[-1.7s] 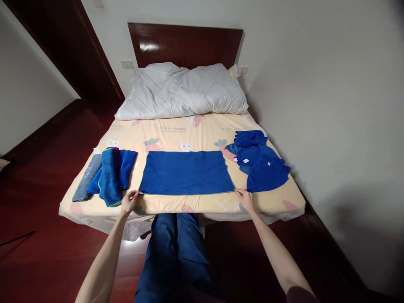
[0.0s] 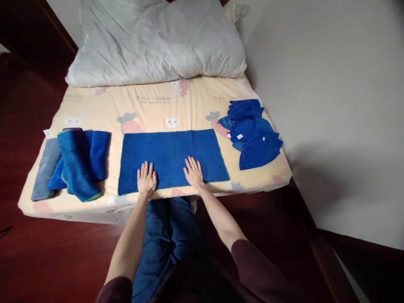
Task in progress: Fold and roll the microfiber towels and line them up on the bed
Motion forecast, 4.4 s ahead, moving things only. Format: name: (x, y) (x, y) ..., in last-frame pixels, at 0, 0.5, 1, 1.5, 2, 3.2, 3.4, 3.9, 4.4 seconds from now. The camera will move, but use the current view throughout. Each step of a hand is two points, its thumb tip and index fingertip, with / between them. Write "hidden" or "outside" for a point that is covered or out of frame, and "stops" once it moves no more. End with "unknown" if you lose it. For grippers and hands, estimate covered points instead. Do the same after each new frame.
left hand: (155, 173)/(152, 164) (139, 178)/(133, 169) (138, 183)/(133, 175) (139, 184)/(133, 175) (139, 185)/(133, 175) (173, 167)/(174, 157) (162, 154)/(158, 145) (138, 141)/(132, 134) (166, 166)/(164, 156)
right hand: (185, 168)/(187, 159) (215, 166)/(219, 158) (212, 166)/(215, 158) (181, 150)/(181, 141) (204, 135)/(208, 129) (193, 173)/(196, 164) stops

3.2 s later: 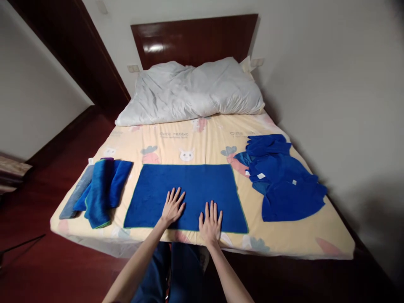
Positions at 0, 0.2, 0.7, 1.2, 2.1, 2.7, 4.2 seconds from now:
left hand: (183, 203)/(184, 191) (174, 186)/(172, 177) (155, 170)/(151, 163) (175, 200)/(175, 188) (154, 214)/(153, 200) (151, 212)/(150, 208) (170, 274)/(175, 268)
right hand: (203, 214)/(208, 203) (203, 214)/(208, 203) (204, 214)/(208, 202) (204, 213)/(208, 201) (204, 211)/(209, 200) (217, 192)/(219, 183) outside

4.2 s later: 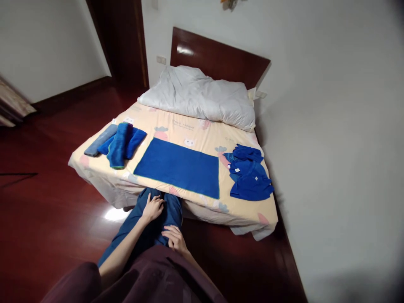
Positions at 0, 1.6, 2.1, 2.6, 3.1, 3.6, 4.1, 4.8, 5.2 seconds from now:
blue microfiber towel with green trim: (181, 167) (181, 167) (181, 167) (181, 167) (181, 167) (177, 168) (179, 168) (176, 162) (176, 149)
left hand: (163, 205)/(166, 204) (175, 183)/(176, 182) (175, 182)/(179, 179) (176, 182)/(177, 180) (176, 182)/(177, 183) (176, 182)/(176, 184) (176, 182)/(175, 186) (162, 168)/(163, 175) (138, 129)/(133, 136)

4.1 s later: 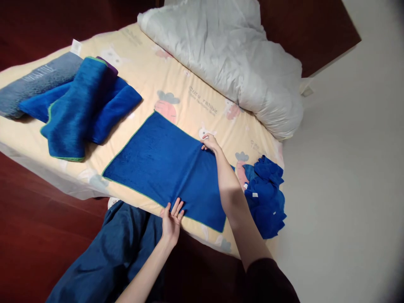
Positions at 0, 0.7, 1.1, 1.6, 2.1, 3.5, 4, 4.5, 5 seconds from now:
blue microfiber towel with green trim: (180, 171) (186, 192) (234, 265) (272, 299) outside (182, 180) (181, 187) (177, 184) (176, 178)
left hand: (173, 203)/(169, 208) (157, 220)/(156, 221) unknown
right hand: (199, 141)/(203, 138) (249, 135)/(251, 135) outside/(391, 200) outside outside (202, 224)/(205, 222) (204, 233)/(206, 232) (210, 184)/(212, 186) (218, 168)/(215, 174)

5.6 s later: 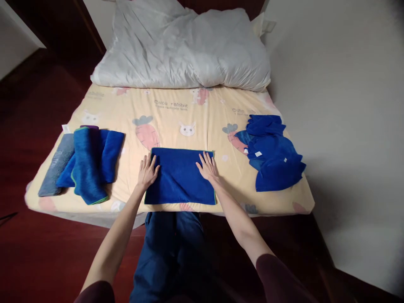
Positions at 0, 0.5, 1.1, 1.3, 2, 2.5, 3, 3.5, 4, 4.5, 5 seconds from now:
left hand: (160, 167)/(156, 157) (152, 203)/(149, 206) (144, 205)/(143, 208) (145, 207)/(143, 208) (167, 189)/(164, 176) (166, 186)/(159, 173) (168, 156)/(163, 147) (163, 189)/(163, 176) stops
right hand: (198, 162)/(200, 154) (215, 202)/(215, 202) (218, 205)/(218, 209) (219, 205)/(217, 206) (200, 187)/(205, 176) (210, 188)/(216, 178) (210, 186)/(214, 176) (210, 187)/(214, 177) (180, 172)/(183, 158) (196, 163)/(199, 154) (204, 181)/(208, 169)

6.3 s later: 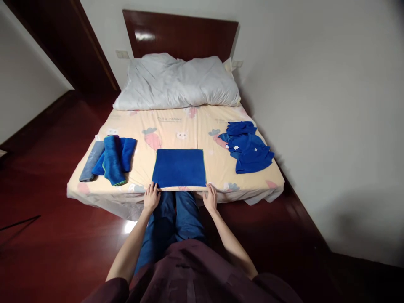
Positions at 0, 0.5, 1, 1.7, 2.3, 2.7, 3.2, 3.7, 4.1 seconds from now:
left hand: (159, 192)/(157, 183) (153, 190)/(158, 185) (154, 187)/(158, 184) (151, 185)/(156, 181) (153, 184)/(154, 184) stops
right hand: (205, 192)/(205, 184) (204, 189)/(200, 182) (203, 187)/(201, 181) (206, 184)/(200, 180) (206, 182)/(205, 181) stops

